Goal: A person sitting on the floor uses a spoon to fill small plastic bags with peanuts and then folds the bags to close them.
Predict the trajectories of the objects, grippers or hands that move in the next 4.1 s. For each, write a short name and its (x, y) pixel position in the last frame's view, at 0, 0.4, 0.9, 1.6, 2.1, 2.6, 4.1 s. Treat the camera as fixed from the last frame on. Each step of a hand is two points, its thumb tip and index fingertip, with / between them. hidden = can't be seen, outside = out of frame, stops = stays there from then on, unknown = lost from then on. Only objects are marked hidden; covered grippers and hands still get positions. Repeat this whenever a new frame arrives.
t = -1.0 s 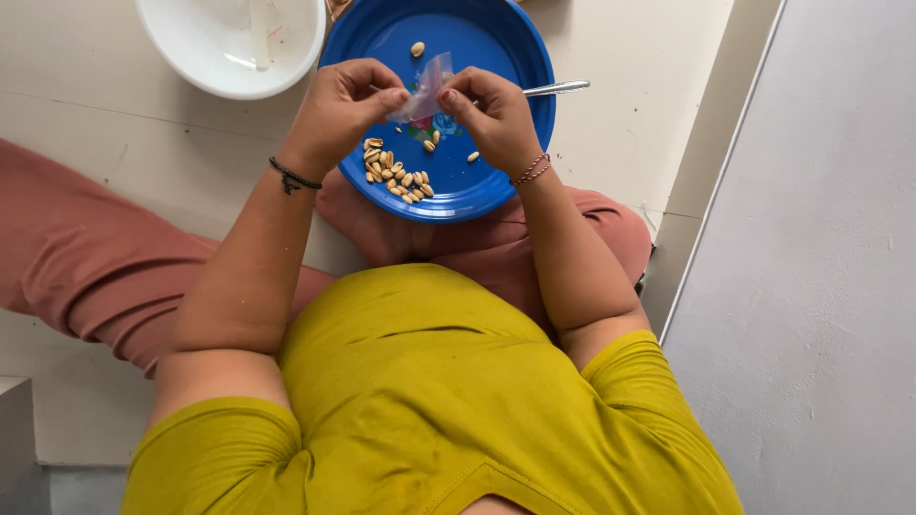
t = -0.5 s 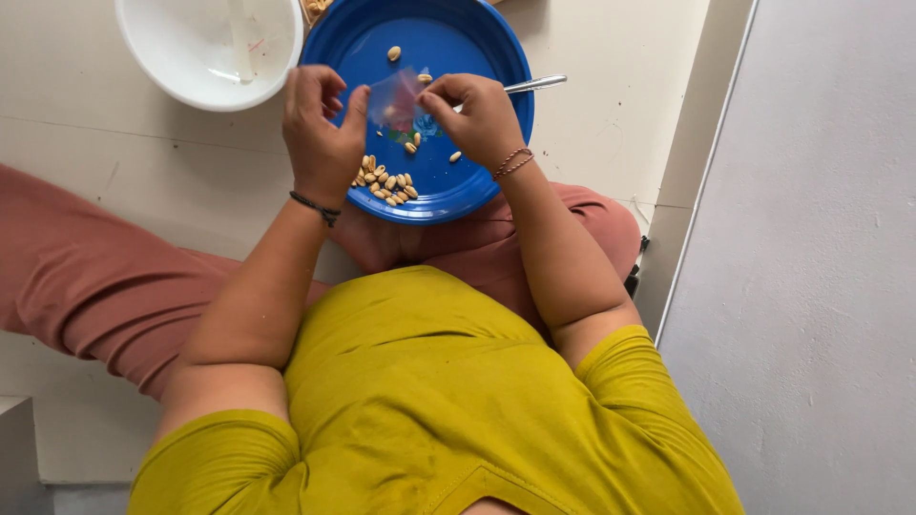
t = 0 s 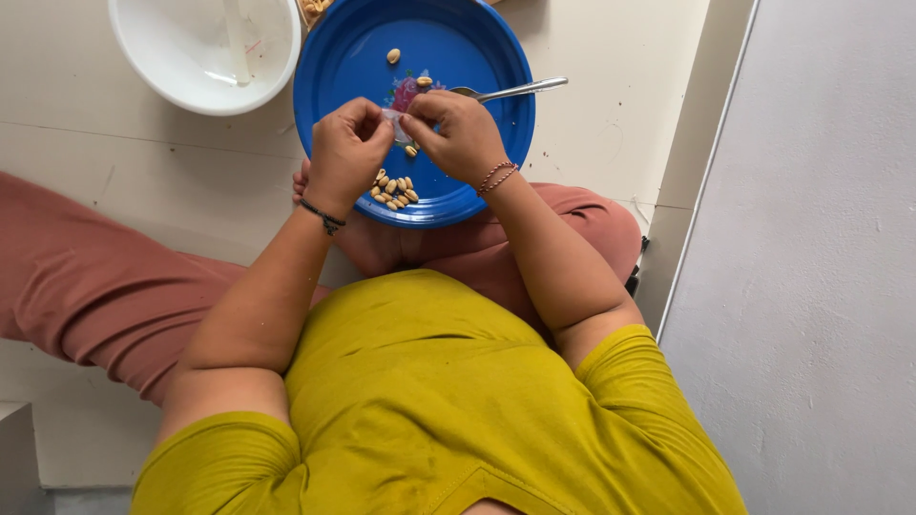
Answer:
small clear plastic bag: (396, 124) (393, 126) (387, 132) (395, 135) (364, 125) (348, 134) (324, 121)
metal spoon: (504, 93) (504, 93) (504, 93) (504, 93) (504, 93) (493, 89) (437, 125)
left hand: (389, 126)/(387, 134) (386, 131)/(387, 141) (400, 142)/(387, 116) (406, 133)/(400, 115) (393, 115)/(373, 109) (375, 121)/(355, 118) (359, 110)/(334, 102)
right hand: (404, 121)/(410, 124) (412, 127)/(404, 133) (414, 136)/(403, 130) (404, 143)/(394, 141) (538, 50)/(568, 21) (531, 64)/(542, 57) (488, 107)/(481, 103)

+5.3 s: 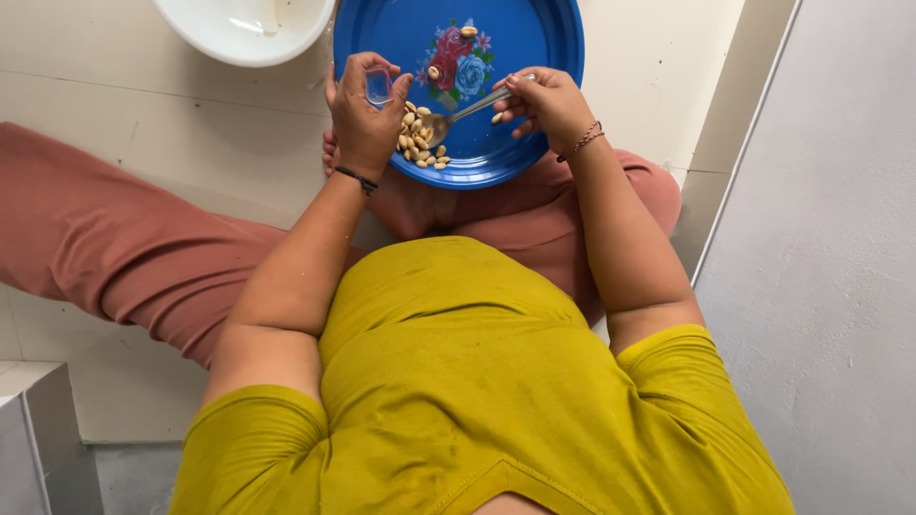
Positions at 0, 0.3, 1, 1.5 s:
small clear plastic bag: (378, 87) (387, 86) (431, 94) (391, 82)
metal spoon: (475, 107) (500, 84) (463, 88) (541, 11)
spoonful of peanuts: (421, 132) (437, 102) (430, 97) hidden
left hand: (409, 77)/(388, 68) (407, 74)/(392, 68) (451, 89)/(430, 74) (413, 72)/(394, 66)
right hand: (511, 74)/(500, 86) (555, 53)/(540, 63) (478, 74)/(475, 73) (596, 12)/(583, 5)

